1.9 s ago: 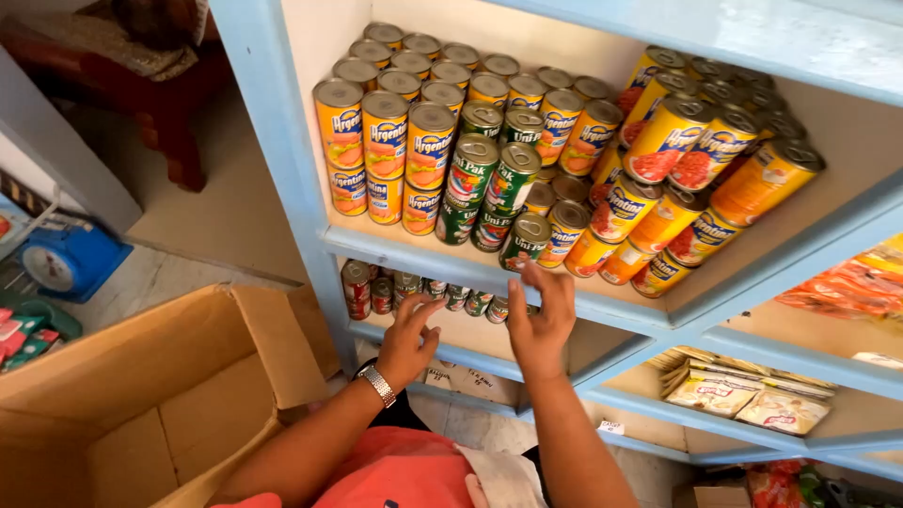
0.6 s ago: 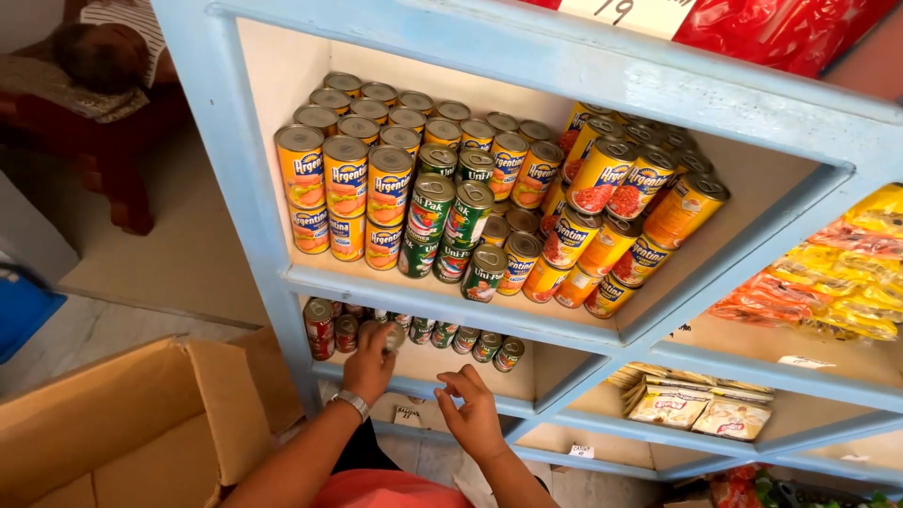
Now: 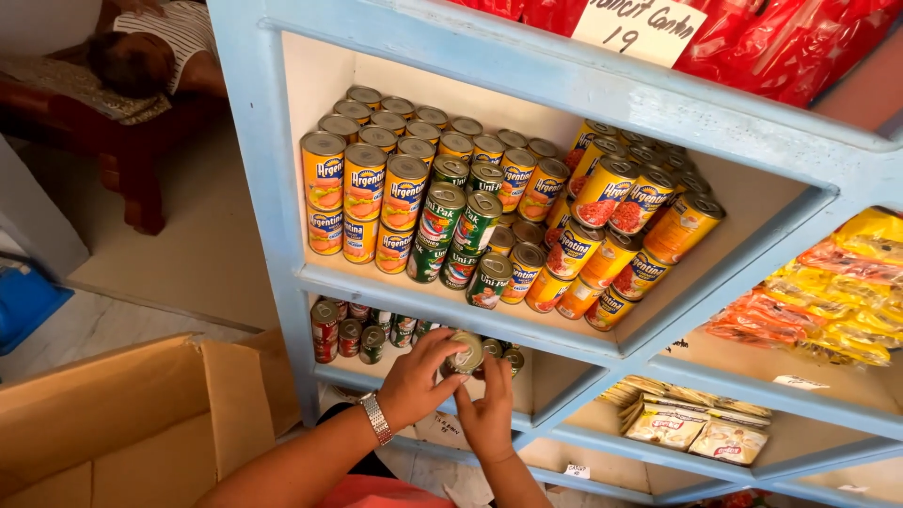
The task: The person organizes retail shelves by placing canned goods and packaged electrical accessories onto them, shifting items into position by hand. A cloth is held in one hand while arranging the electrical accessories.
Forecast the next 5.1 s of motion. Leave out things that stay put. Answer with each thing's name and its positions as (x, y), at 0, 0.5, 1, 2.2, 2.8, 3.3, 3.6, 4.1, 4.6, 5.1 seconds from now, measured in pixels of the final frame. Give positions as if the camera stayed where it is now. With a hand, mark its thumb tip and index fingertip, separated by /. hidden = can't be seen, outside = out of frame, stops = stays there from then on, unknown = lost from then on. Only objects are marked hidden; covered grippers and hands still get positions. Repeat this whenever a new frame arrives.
green Uni-Pak can: (460, 354) (496, 263) (478, 240) stops
green Uni-Pak can: (371, 344) (371, 344) (371, 344) (371, 344) (371, 344) (371, 344) (357, 328) (355, 339) (408, 386) (466, 386)
left hand: (462, 378)/(461, 343) (471, 307)/(485, 259) (477, 287)/(483, 233) (414, 370)/(425, 354) (389, 363)/(395, 344) (407, 354)/(414, 339) (371, 355)/(375, 333) (358, 349)/(354, 339) (401, 397)/(402, 392) (448, 398)/(451, 391)
right hand: (457, 382)/(480, 351) (490, 290)/(513, 254) (492, 261)/(504, 240) (534, 296)/(543, 286) (525, 305)/(527, 296) (519, 311)/(521, 303) (520, 310)/(522, 301) (512, 316)/(514, 311) (501, 350)/(509, 338) (457, 400)/(485, 366)

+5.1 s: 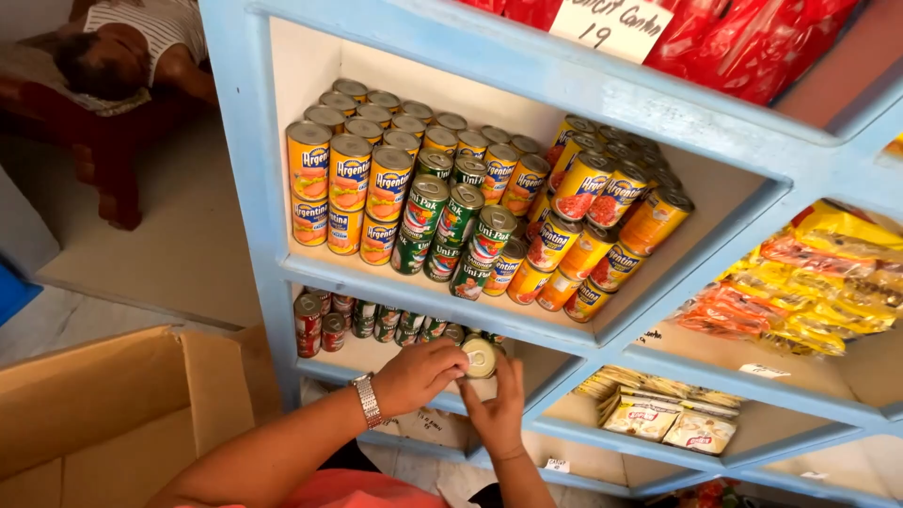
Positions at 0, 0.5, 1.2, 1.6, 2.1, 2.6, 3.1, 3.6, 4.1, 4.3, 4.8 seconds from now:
green Uni-Pak can: (477, 358) (549, 266) (563, 241) (540, 232) (535, 250) (540, 246) (533, 243) (506, 255) stops
left hand: (458, 374)/(461, 367) (535, 279)/(573, 239) (554, 247)/(579, 214) (541, 239)/(553, 205) (537, 249)/(551, 218) (541, 246)/(558, 219) (539, 245)/(563, 204) (429, 361)/(443, 348) (418, 435)/(430, 425) (421, 420)/(434, 411) (386, 506)/(395, 497)
right hand: (463, 380)/(489, 348) (537, 286)/(562, 247) (548, 256)/(560, 232) (529, 287)/(538, 279) (510, 279)/(534, 263) (510, 279)/(536, 261) (506, 274)/(529, 259) (499, 283)/(516, 268) (495, 293)/(501, 279) (478, 299)/(492, 291) (471, 315)/(491, 313)

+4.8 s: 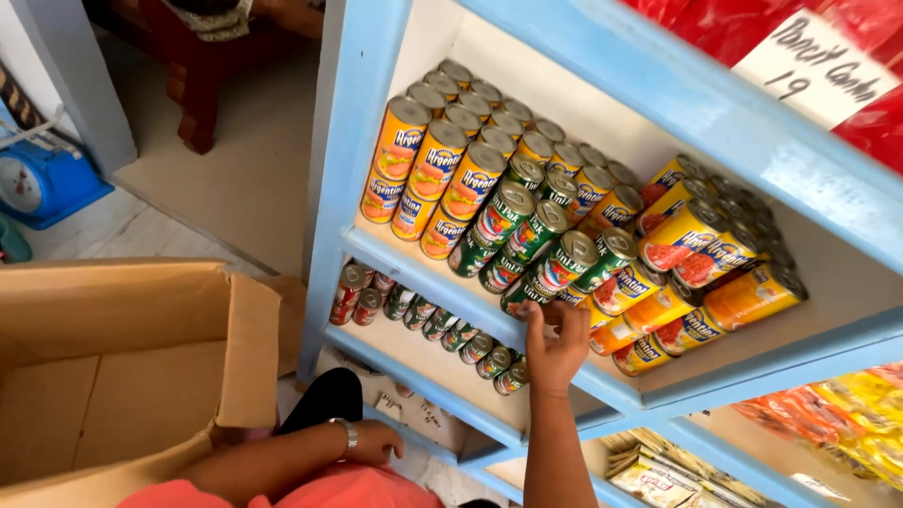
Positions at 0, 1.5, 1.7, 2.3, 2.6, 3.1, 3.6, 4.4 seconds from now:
green Uni-Pak can: (564, 262) (595, 204) (596, 202) (614, 205) (595, 237) (587, 248) (584, 251) (590, 248)
right hand: (532, 306)/(551, 308) (609, 205)/(646, 172) (606, 202)/(640, 178) (596, 214)/(625, 185) (593, 236)/(605, 202) (588, 250)/(607, 226) (589, 252)/(609, 237) (618, 274)/(640, 222)

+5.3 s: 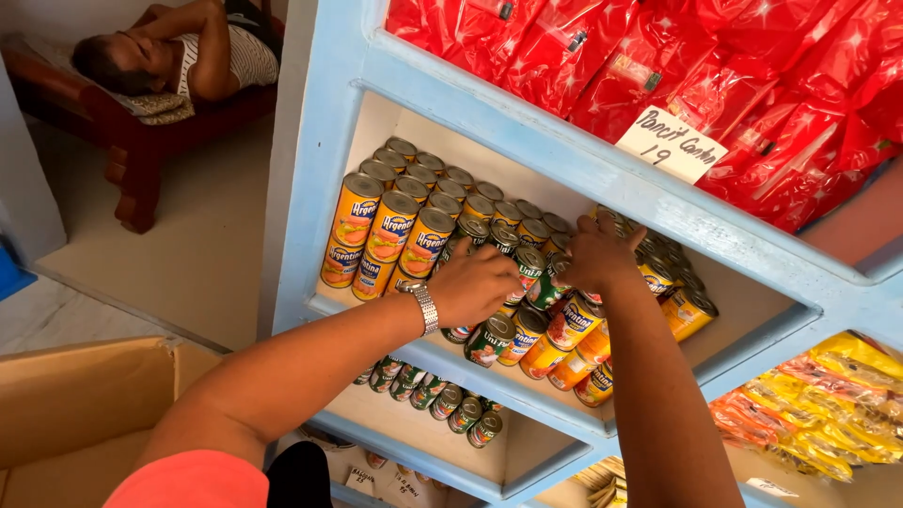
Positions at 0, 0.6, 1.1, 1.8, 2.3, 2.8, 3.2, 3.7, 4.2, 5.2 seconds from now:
green Uni-Pak can: (523, 271) (526, 269) (543, 264) stops
green Uni-Pak can: (550, 284) (549, 282) (591, 270) stops
green Uni-Pak can: (490, 340) (490, 340) (490, 340) (500, 317) (507, 318) (540, 303) (538, 302) (535, 296) (540, 288) (553, 279)
left hand: (503, 299)/(514, 297) (499, 304)/(514, 298) (491, 317)/(513, 309) (485, 344)/(505, 313) (499, 336)/(508, 322) (532, 322)/(546, 312) (532, 322)/(548, 306) (520, 329)/(554, 291) (525, 328)/(550, 293) (394, 415)/(408, 406)
right hand: (558, 288)/(568, 259) (554, 284)/(571, 252) (552, 260)/(573, 232) (485, 341)/(504, 333) (496, 340)/(512, 335) (529, 327)/(558, 316) (525, 325)/(551, 316) (515, 336)/(543, 321) (515, 332)/(542, 314) (517, 360)/(518, 360)

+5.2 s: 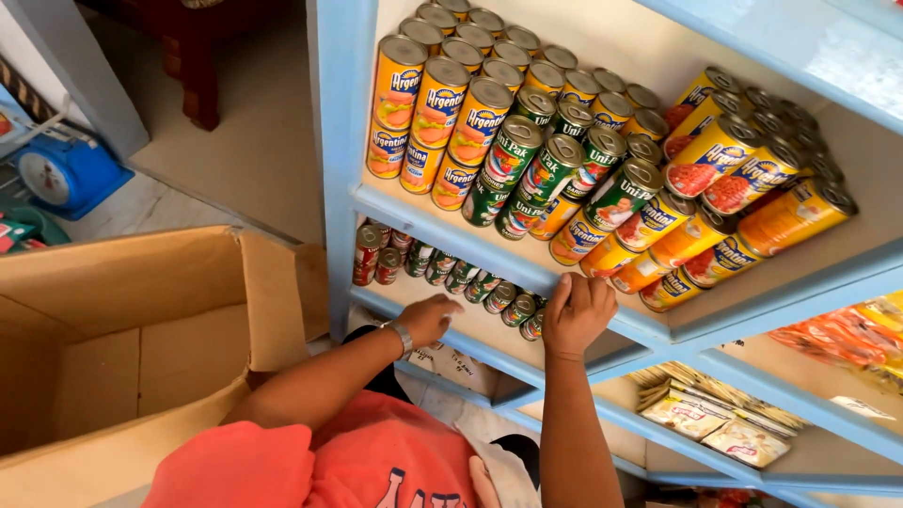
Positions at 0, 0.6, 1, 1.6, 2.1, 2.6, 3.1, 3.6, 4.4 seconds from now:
green Uni-Pak can: hidden hidden hidden (505, 301) (510, 284) (504, 325) (520, 308) (545, 261) (563, 231)
left hand: (447, 322)/(461, 315) (504, 283)/(502, 275) (508, 272)/(505, 269) (512, 267)/(509, 254) (505, 293)/(501, 271) (494, 341)/(506, 298) (509, 331)/(526, 273) (528, 290)/(542, 225) (550, 249)/(551, 204)
right hand: (565, 275)/(566, 276) (560, 287)/(568, 278) (550, 300)/(557, 292) (495, 298)/(510, 291) (504, 294)/(516, 280) (493, 341)/(511, 322) (514, 327)/(544, 307) (536, 284)/(563, 267) (547, 251)/(562, 230)

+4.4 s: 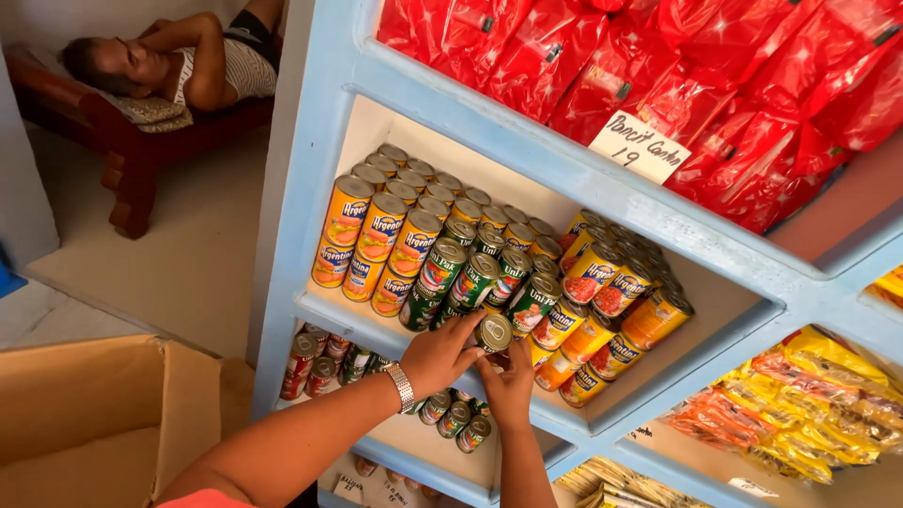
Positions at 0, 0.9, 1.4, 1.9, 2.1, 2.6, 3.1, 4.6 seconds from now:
left hand: (480, 354)/(480, 311) (476, 351)/(477, 310) (472, 352)/(478, 310) (471, 352)/(483, 313) (469, 354)/(483, 315) (415, 394)/(429, 382) (409, 363)/(404, 367) (415, 416)/(421, 379)
right hand: (476, 355)/(489, 335) (476, 355)/(507, 329) (477, 355)/(508, 329) (477, 348)/(510, 328) (475, 350)/(511, 327) (490, 350)/(518, 335) (482, 358)/(510, 339) (421, 445)/(444, 404)

